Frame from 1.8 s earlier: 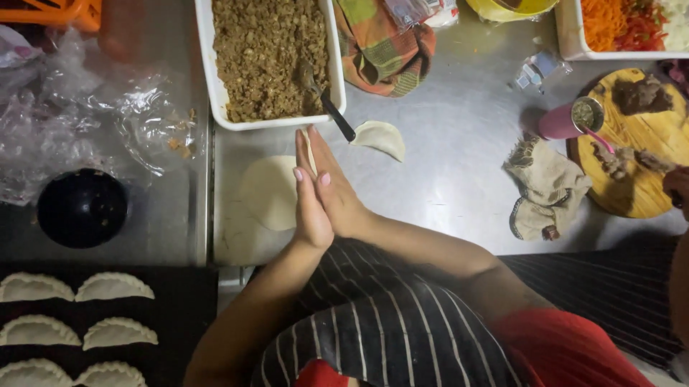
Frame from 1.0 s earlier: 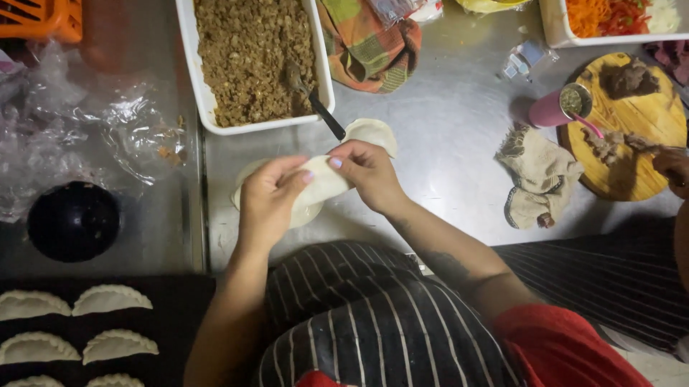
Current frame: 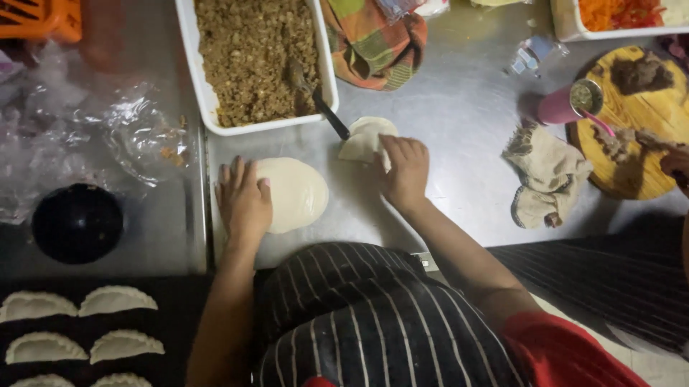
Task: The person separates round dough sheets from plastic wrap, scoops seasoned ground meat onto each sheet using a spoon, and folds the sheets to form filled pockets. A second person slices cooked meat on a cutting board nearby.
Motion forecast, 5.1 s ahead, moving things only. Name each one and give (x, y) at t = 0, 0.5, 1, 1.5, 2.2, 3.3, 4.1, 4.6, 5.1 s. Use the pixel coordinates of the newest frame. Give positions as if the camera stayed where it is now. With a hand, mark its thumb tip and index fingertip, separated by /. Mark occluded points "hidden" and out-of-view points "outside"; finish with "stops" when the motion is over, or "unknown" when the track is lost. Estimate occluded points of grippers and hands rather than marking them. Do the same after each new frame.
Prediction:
round dough sheet: (291, 195) (280, 204) (278, 243) (254, 212) (215, 195) (237, 72) (256, 115) (249, 129) (247, 144)
metal spoon with black handle: (320, 104) (320, 104) (320, 104) (313, 81) (282, 107) (276, 78) (302, 90) (311, 94) (311, 94)
left hand: (264, 177)/(251, 160) (263, 178)/(256, 162) (226, 204)/(247, 194) (220, 207)/(239, 191) (185, 190)/(204, 169) (199, 61)/(221, 35) (221, 99)/(241, 73) (183, 121)/(232, 104) (161, 146)/(215, 123)
right hand: (375, 156)/(375, 140) (273, 186)/(273, 171) (278, 232)/(275, 223) (336, 103)/(337, 96) (282, 107)/(270, 100) (320, 101)/(296, 86) (291, 141)/(296, 124) (285, 144)/(287, 125) (289, 152)/(292, 125)

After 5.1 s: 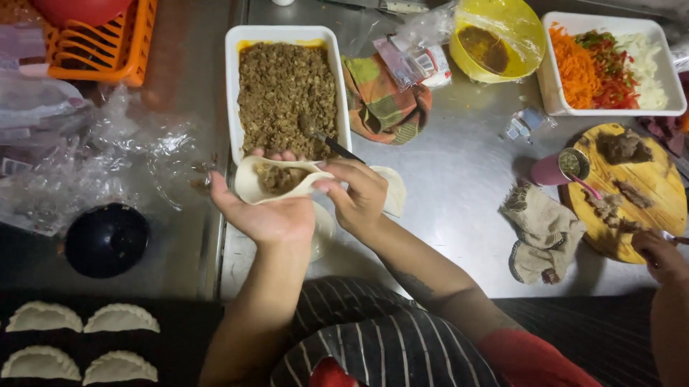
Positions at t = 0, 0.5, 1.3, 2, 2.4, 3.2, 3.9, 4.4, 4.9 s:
round dough sheet: (278, 180) (312, 187) (329, 202) (368, 207) stops
round dough sheet: (321, 230) (321, 230) (321, 230) (321, 230) (291, 234) (282, 256) (214, 239) (216, 198) (262, 92)
metal spoon with black handle: (332, 144) (332, 144) (332, 144) (332, 144) (332, 144) (332, 144) (313, 121) (294, 97) (311, 100)
left hand: (211, 174)/(257, 159) (321, 203)/(278, 173) (313, 198)/(311, 194) (283, 212)/(274, 196) (269, 205)/(268, 202) (235, 208)/(264, 199) (185, 241)/(203, 216) (188, 188)/(208, 170) (235, 70)/(254, 54)
right hand: (314, 188)/(319, 167) (338, 180)/(343, 167) (340, 190)/(339, 181) (382, 208)/(379, 198) (293, 214)/(294, 196) (281, 206)/(281, 207) (324, 126)/(322, 125) (305, 93)/(298, 98) (322, 112)/(321, 107)

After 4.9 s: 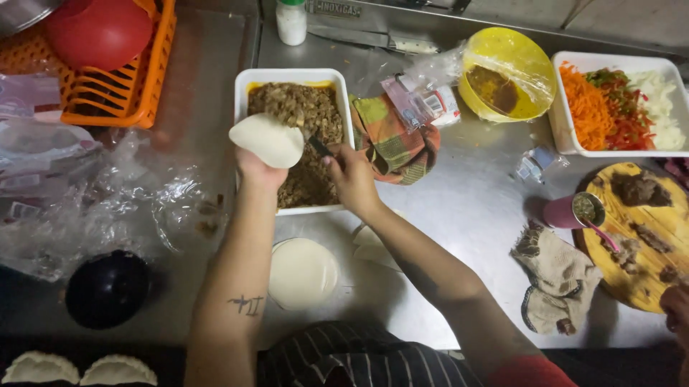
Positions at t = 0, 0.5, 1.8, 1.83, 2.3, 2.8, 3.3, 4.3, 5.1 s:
round dough sheet: (267, 140) (274, 155) (317, 239) (318, 239) (321, 254) (356, 285) (392, 264) (385, 275) (385, 275)
round dough sheet: (303, 273) (303, 273) (303, 273) (303, 273) (303, 273) (303, 273) (303, 273) (307, 298) (311, 333)
metal spoon with black handle: (317, 144) (328, 172) (344, 194) stops
left hand: (241, 116)/(260, 100) (247, 137)/(272, 123) (301, 233)/(315, 216) (303, 233)/(317, 216) (303, 249)/(304, 245) (334, 272)/(334, 270) (306, 255)/(297, 238) (258, 264)/(279, 254) (287, 273)/(299, 272)
right hand: (328, 159)/(326, 152) (339, 191)/(336, 178) (339, 257)/(316, 220) (345, 249)/(320, 217) (340, 231)/(337, 232) (358, 268)/(354, 254) (396, 267)/(395, 257) (300, 299)/(296, 295) (292, 298)/(291, 299)

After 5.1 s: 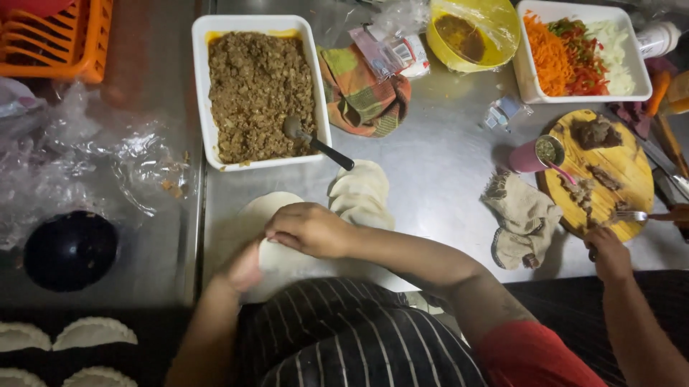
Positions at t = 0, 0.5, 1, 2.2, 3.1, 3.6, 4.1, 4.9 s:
round dough sheet: (289, 259) (282, 235) (212, 197) (252, 204) (219, 191) (239, 79) (245, 94) (237, 140)
metal spoon with black handle: (318, 145) (318, 145) (318, 145) (310, 144) (282, 88) (292, 94) (290, 108) (315, 132)
left hand: (265, 227)/(277, 226) (235, 213)/(259, 205) (179, 207)/(208, 180) (205, 238)/(237, 186) (177, 216)/(211, 186) (202, 70)/(230, 49) (218, 91)/(239, 73) (202, 127)/(229, 101)
right hand: (270, 238)/(269, 239) (273, 209)/(269, 204) (272, 241)/(279, 247) (330, 167)/(326, 149) (290, 90)/(281, 98) (305, 110)/(302, 104) (327, 137)/(313, 113) (330, 153)/(321, 134)

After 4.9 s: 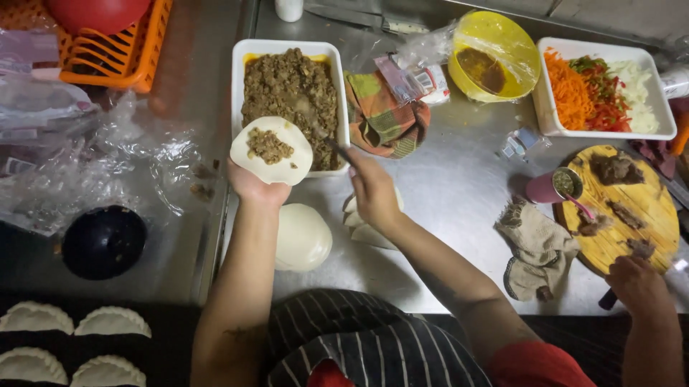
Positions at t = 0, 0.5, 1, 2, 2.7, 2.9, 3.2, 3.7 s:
round dough sheet: (271, 151) (272, 158) (269, 154) (269, 153) (267, 152) (265, 150) (257, 148) (260, 149)
metal spoon with black handle: (339, 149) (304, 154) (313, 158) (292, 166) (314, 153) (305, 166) (322, 175) (287, 178)
left hand: (237, 138)/(263, 116) (240, 145)/(264, 123) (238, 143)/(259, 122) (233, 142)/(259, 121) (226, 142)/(256, 120) (230, 145)/(255, 126) (217, 146)/(246, 122) (220, 152)/(244, 130)
right hand: (352, 169)/(345, 151) (346, 180)/(332, 164) (344, 185)/(334, 165) (332, 192)/(320, 173) (345, 182)/(334, 162) (342, 190)/(329, 171) (343, 204)/(337, 180) (311, 216)/(307, 188)

